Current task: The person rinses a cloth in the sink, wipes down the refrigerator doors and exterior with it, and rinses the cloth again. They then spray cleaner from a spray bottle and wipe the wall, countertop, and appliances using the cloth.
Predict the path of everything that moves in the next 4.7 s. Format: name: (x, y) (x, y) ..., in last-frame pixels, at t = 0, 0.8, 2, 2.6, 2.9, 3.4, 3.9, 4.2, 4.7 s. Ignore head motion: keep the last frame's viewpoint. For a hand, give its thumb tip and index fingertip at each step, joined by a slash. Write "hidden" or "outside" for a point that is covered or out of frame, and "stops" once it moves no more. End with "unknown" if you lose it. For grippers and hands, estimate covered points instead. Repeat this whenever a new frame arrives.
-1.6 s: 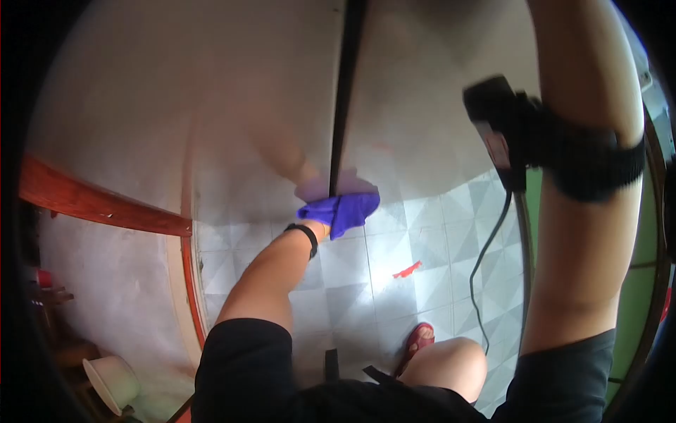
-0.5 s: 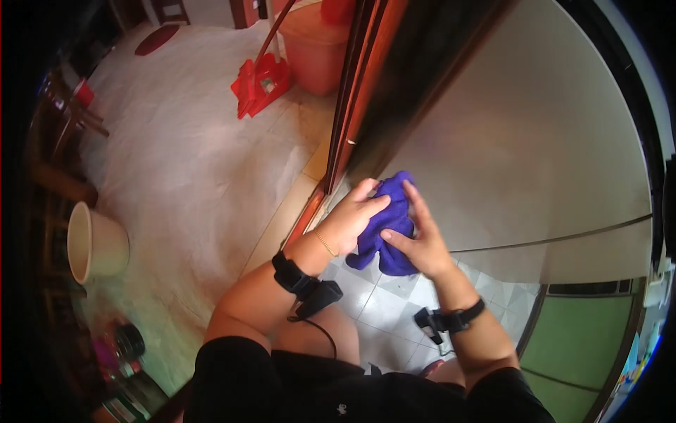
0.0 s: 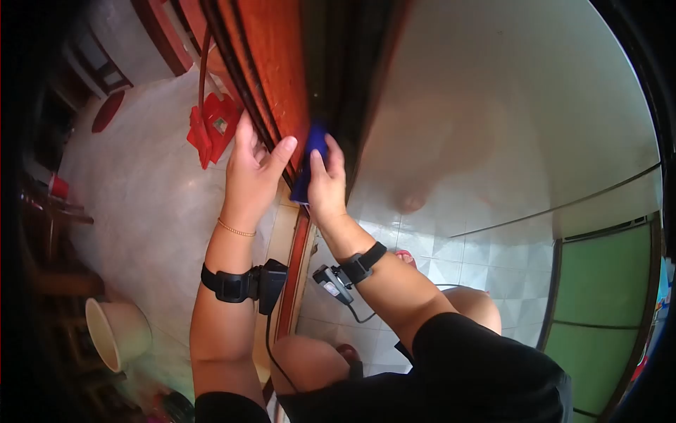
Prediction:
purple cleaning cloth: (309, 159) (306, 82) outside outside outside (300, 57) (310, 117) (313, 134) hidden
left hand: (288, 128)/(266, 101) (282, 136)/(266, 115) (291, 141)/(275, 122) outside (334, 20)/outside outside (334, 83)/(341, 51) (312, 146)/(319, 121) unknown
right hand: (315, 151)/(324, 137) (324, 60)/(321, 64) outside outside (288, 30)/(293, 21) (359, 244)/(342, 202) (399, 260)/(384, 230) (413, 265)/(398, 236) (428, 271)/(415, 242)

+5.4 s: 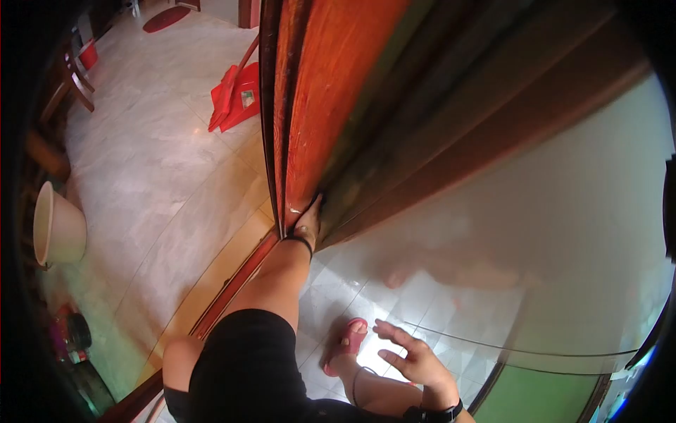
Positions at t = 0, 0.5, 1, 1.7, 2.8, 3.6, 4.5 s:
purple cleaning cloth: hidden (307, 293) outside hidden hidden hidden hidden
left hand: (306, 225)/(313, 211) (298, 283)/(296, 282) outside unknown
right hand: (380, 352)/(379, 321) (342, 333)/(343, 315) unknown

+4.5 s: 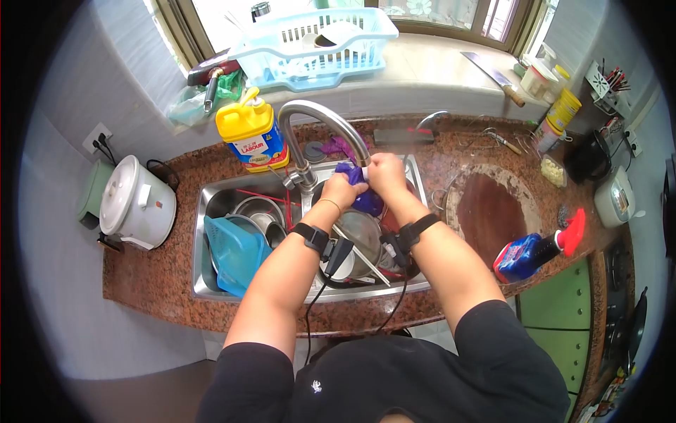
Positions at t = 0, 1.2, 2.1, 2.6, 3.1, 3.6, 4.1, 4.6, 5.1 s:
purple cleaning cloth: (359, 188) (347, 197) (366, 197) (364, 185) (371, 207) (376, 201) (364, 187) (350, 182) (336, 178)
left hand: (360, 185)/(346, 186) (337, 176)/(353, 178) (350, 176)/(363, 176) (362, 175)/(360, 169) (363, 168)/(362, 171) (370, 163)/(361, 169) (349, 166)/(348, 169) (366, 170)/(371, 165) (321, 150)/(327, 147)
right hand: (365, 156)/(371, 161) (342, 191)/(349, 194) (362, 165)/(367, 172) (370, 157)/(353, 164) (364, 170)/(356, 184) (379, 176)/(382, 182) (368, 168)/(371, 166) (362, 163)/(353, 165) (356, 197)/(357, 191)

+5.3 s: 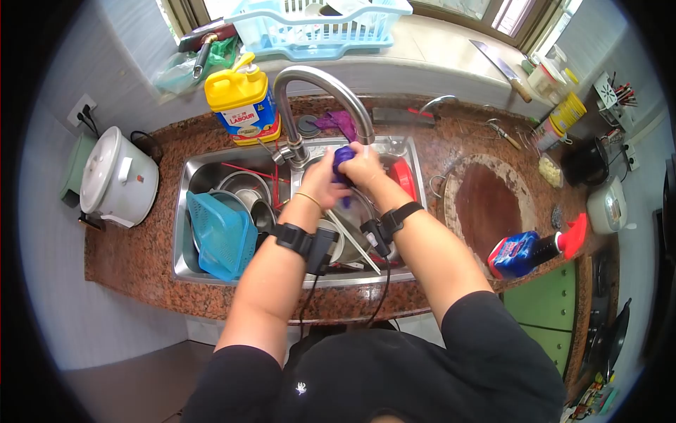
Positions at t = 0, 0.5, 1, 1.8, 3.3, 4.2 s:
purple cleaning cloth: (342, 165) (368, 175) (345, 178) (349, 196) (330, 166) (364, 154)
left hand: (327, 144)/(343, 159) (358, 164)/(365, 158) (337, 146)/(360, 151) (348, 150)/(346, 157) (311, 124)/(317, 119) (350, 147)/(366, 148)
right hand: (341, 158)/(348, 147) (365, 146)/(367, 147) (339, 154)/(346, 159) (353, 148)/(344, 161) (346, 177)/(343, 172) (357, 148)/(364, 153)

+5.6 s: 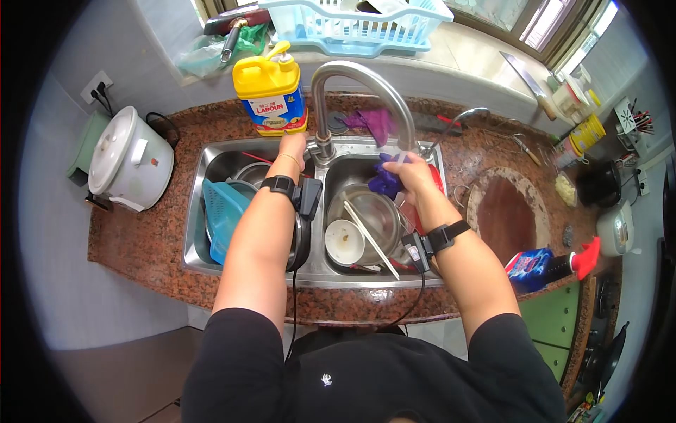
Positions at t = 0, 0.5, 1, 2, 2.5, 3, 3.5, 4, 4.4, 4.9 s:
purple cleaning cloth: (386, 179) (367, 172) (358, 190) (340, 195) (342, 237) (328, 235) outside outside hidden hidden
left hand: (308, 128)/(301, 126) (329, 136)/(325, 141) (344, 162)/(363, 163) (343, 186)/(341, 190) (330, 193)/(329, 199) (264, 212)/(277, 217) unknown
right hand: (385, 161)/(389, 152) (369, 164)/(373, 155) (352, 161)/(355, 170) (345, 178)/(333, 185) (341, 205)/(333, 220) (351, 249)/(339, 222) outside outside unknown

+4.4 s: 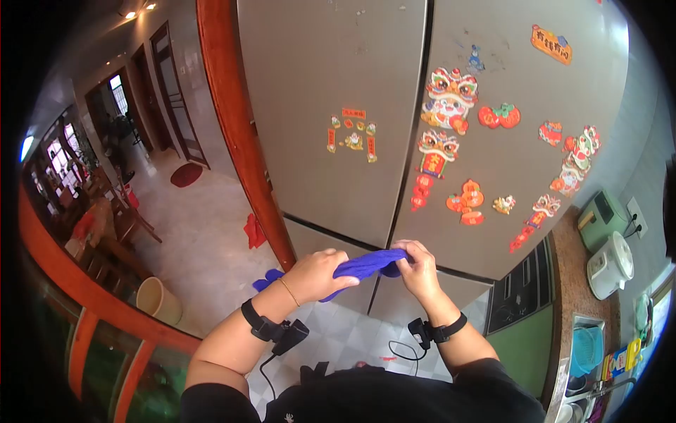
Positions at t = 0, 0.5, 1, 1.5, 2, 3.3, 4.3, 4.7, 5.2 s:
purple cleaning cloth: (361, 266) (353, 227) outside outside (365, 180) (499, 265) (502, 193) (530, 200) (479, 166)
left hand: (354, 273)/(343, 267) (344, 201)/(358, 195) (224, 256)/(228, 252) (217, 283)/(220, 280) (235, 283)/(236, 280) (286, 280)/(288, 273) (280, 284)/(283, 278) (285, 281)/(288, 275) (288, 285)/(291, 276)
right hand: (400, 252)/(401, 250) (339, 248)/(349, 219) outside outside (373, 196)/(363, 179) (499, 255)/(506, 259) (492, 186)/(511, 181) (514, 190)/(511, 196) (463, 160)/(481, 148)

